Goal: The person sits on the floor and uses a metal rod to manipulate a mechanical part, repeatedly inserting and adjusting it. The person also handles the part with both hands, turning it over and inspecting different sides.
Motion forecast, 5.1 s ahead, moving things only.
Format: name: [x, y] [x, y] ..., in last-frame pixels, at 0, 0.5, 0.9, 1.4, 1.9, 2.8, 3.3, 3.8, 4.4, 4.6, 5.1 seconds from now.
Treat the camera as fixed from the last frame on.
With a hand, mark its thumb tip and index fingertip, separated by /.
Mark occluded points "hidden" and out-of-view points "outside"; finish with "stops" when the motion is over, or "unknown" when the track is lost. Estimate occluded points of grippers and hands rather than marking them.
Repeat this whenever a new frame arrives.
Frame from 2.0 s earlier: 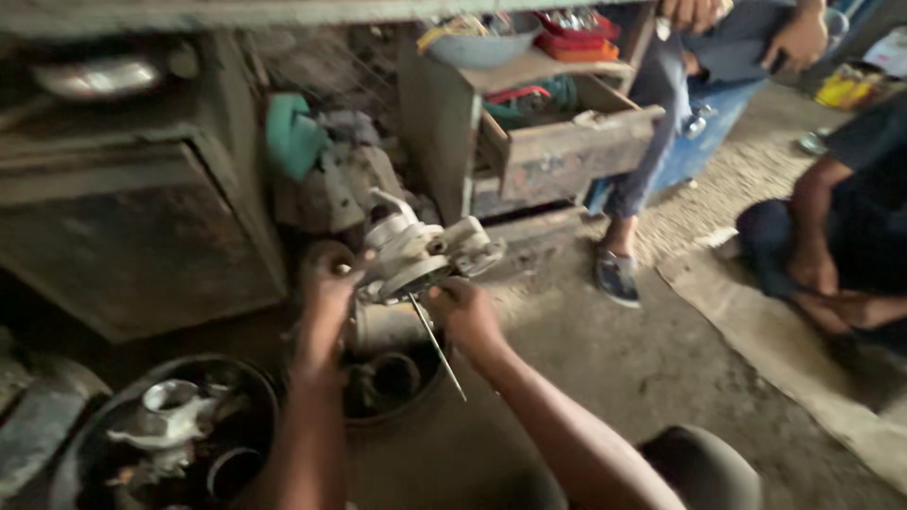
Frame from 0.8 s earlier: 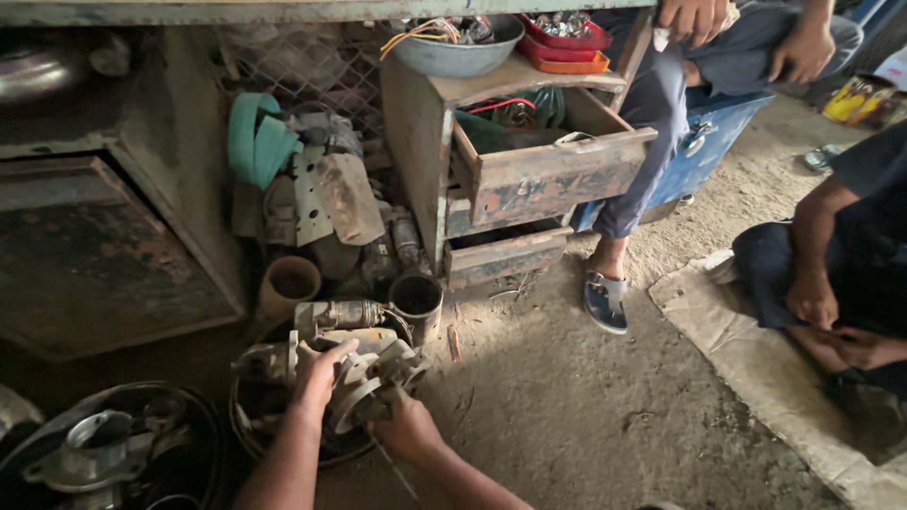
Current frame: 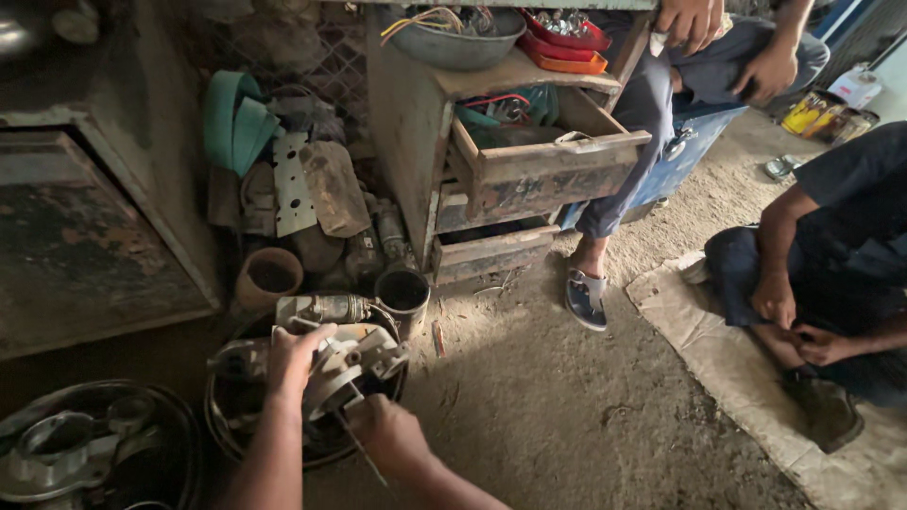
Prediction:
cast metal motor housing: [344, 368] [354, 371] [353, 370] [364, 369] [378, 363] [376, 365] [368, 369] stops
long thin metal rod: hidden [356, 403] [363, 384] [387, 374] hidden hidden hidden hidden [399, 382] [408, 395] [415, 403]
left hand: [335, 324]/[325, 318] [348, 330]/[297, 324] [349, 326]/[302, 317] [365, 312]/[343, 316] [395, 333]/[379, 322] [389, 337]/[377, 325] [397, 343]/[370, 323] [398, 343]/[370, 326] [401, 340]/[383, 321] [398, 344]/[379, 327] [402, 347]/[383, 323]
right hand: [357, 422]/[371, 409] [355, 427]/[369, 421] [361, 399]/[370, 402] [385, 385]/[394, 386] [386, 398]/[397, 371] [391, 379]/[391, 377] [411, 364]/[398, 373] [383, 388]/[392, 386] [400, 402]/[410, 401] [423, 431]/[430, 426] [391, 386]/[391, 387]

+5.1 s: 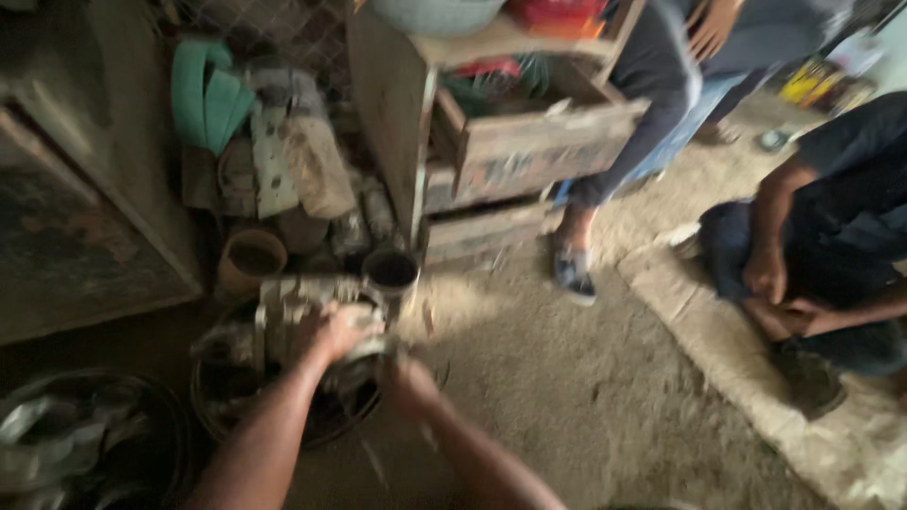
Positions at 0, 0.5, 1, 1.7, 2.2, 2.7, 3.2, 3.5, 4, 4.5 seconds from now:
cast metal motor housing: [357, 354] [375, 350] [375, 354] stops
long thin metal rod: [406, 383] [414, 392] [415, 391] [417, 396] [417, 407] [417, 400] stops
left hand: [390, 328]/[371, 304] [399, 336]/[376, 315] [402, 339]/[381, 318] [407, 348]/[386, 322] stops
right hand: [381, 367]/[381, 368] [432, 413]/[424, 419] [425, 422]/[429, 416] [423, 433]/[427, 425] [431, 424]/[424, 444] [421, 428]/[430, 418] [421, 419]/[427, 411] [420, 404]/[416, 408] [424, 414]/[419, 437] [416, 411]/[410, 424]

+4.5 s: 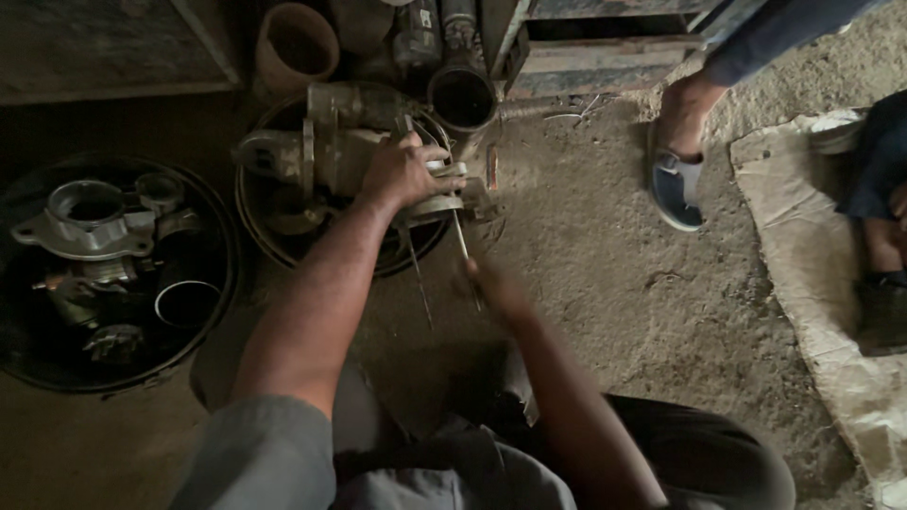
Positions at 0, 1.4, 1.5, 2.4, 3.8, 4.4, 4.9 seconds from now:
long thin metal rod: [463, 244] [470, 273] [469, 266] [458, 223] [470, 259] [460, 220] [464, 236]
right hand: [464, 258]/[454, 268] [457, 214]/[447, 223] [458, 224]/[449, 230] [452, 241]/[459, 240] [466, 226]/[461, 225] [452, 229]/[457, 231] [459, 256]/[465, 256]

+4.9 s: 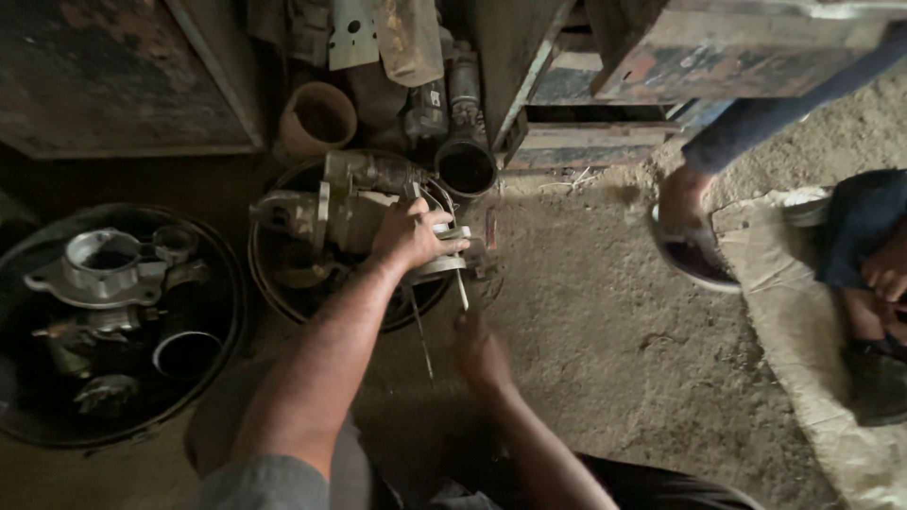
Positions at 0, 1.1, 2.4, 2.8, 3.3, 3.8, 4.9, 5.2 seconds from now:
cast metal motor housing: [442, 255] [440, 247] [440, 248] [440, 252] [443, 252] [445, 250] [449, 246] [487, 233]
long thin metal rod: [462, 292] [464, 317] [455, 298] [465, 323] [467, 318] [464, 300] [504, 303] [490, 278]
left hand: [465, 250]/[449, 219] [464, 246]/[447, 218] [462, 245]/[446, 215] [463, 250]/[447, 221] [465, 248]/[448, 218] [467, 247]/[449, 216] [471, 219]/[444, 201] [489, 210]/[465, 178]
right hand: [457, 311]/[463, 311] [462, 354]/[468, 351] [453, 307]/[453, 315] [470, 343]/[462, 347] [462, 360]/[466, 338] [460, 327]/[467, 332] [434, 324]/[441, 324] [486, 296]/[477, 310]

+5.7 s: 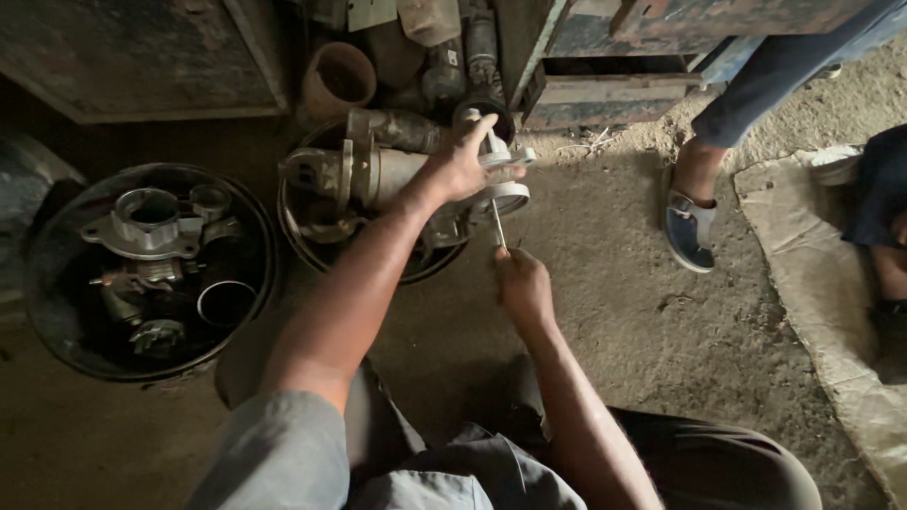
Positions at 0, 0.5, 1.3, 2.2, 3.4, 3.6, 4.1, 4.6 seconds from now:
cast metal motor housing: [495, 173] [474, 178] [460, 177] [448, 166] [455, 183] [453, 184] [464, 189] [459, 190]
long thin metal rod: [499, 227] [484, 218] [465, 221] hidden [437, 216] [456, 242] [467, 241] [454, 232]
left hand: [525, 180]/[499, 113] [504, 163]/[482, 133] [490, 151]/[461, 147] [469, 140]/[447, 132] [478, 157]/[459, 149] [478, 159]/[459, 149] [489, 167]/[464, 163] [482, 165]/[460, 163]
right hand: [501, 251]/[495, 266] [493, 246]/[501, 247] [475, 252]/[483, 229] [423, 204]/[432, 209] [436, 222]/[445, 216] [465, 279]/[476, 264] [477, 280]/[481, 271] [455, 246]/[456, 233]

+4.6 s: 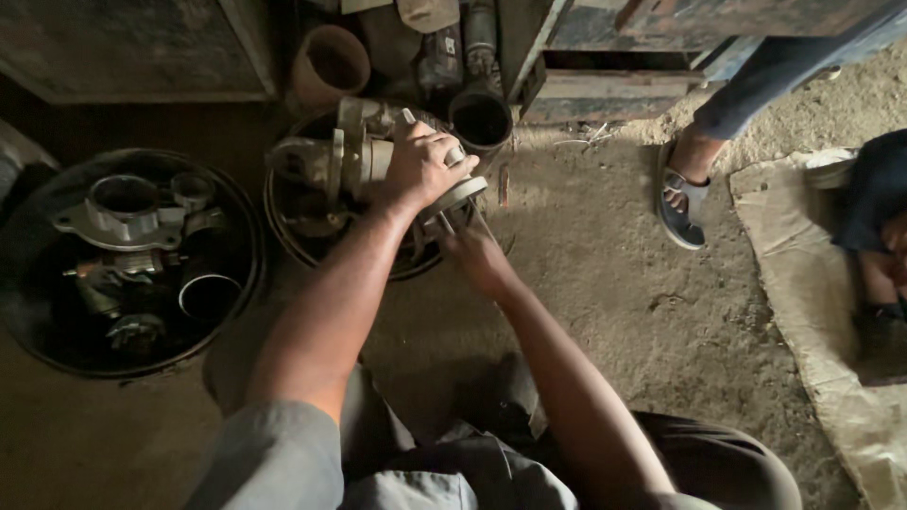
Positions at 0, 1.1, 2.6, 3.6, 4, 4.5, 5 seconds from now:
cast metal motor housing: [453, 184] [458, 185] [442, 184] [442, 178] [442, 181] [445, 180] [428, 187]
long thin metal rod: [446, 227] [469, 242] [457, 243] [460, 238] [448, 209] [449, 227] [435, 235]
left hand: [478, 159]/[454, 156] [484, 161]/[463, 155] [458, 152]/[439, 145] [462, 143]/[439, 146] [462, 142]/[439, 140] [462, 144]/[438, 141] [451, 143]/[429, 137]
right hand: [447, 241]/[449, 228] [483, 261]/[474, 279] [482, 259]/[479, 279] [479, 271]/[491, 275] [446, 224]/[451, 224] [463, 253]/[469, 247] [438, 261]/[439, 265]

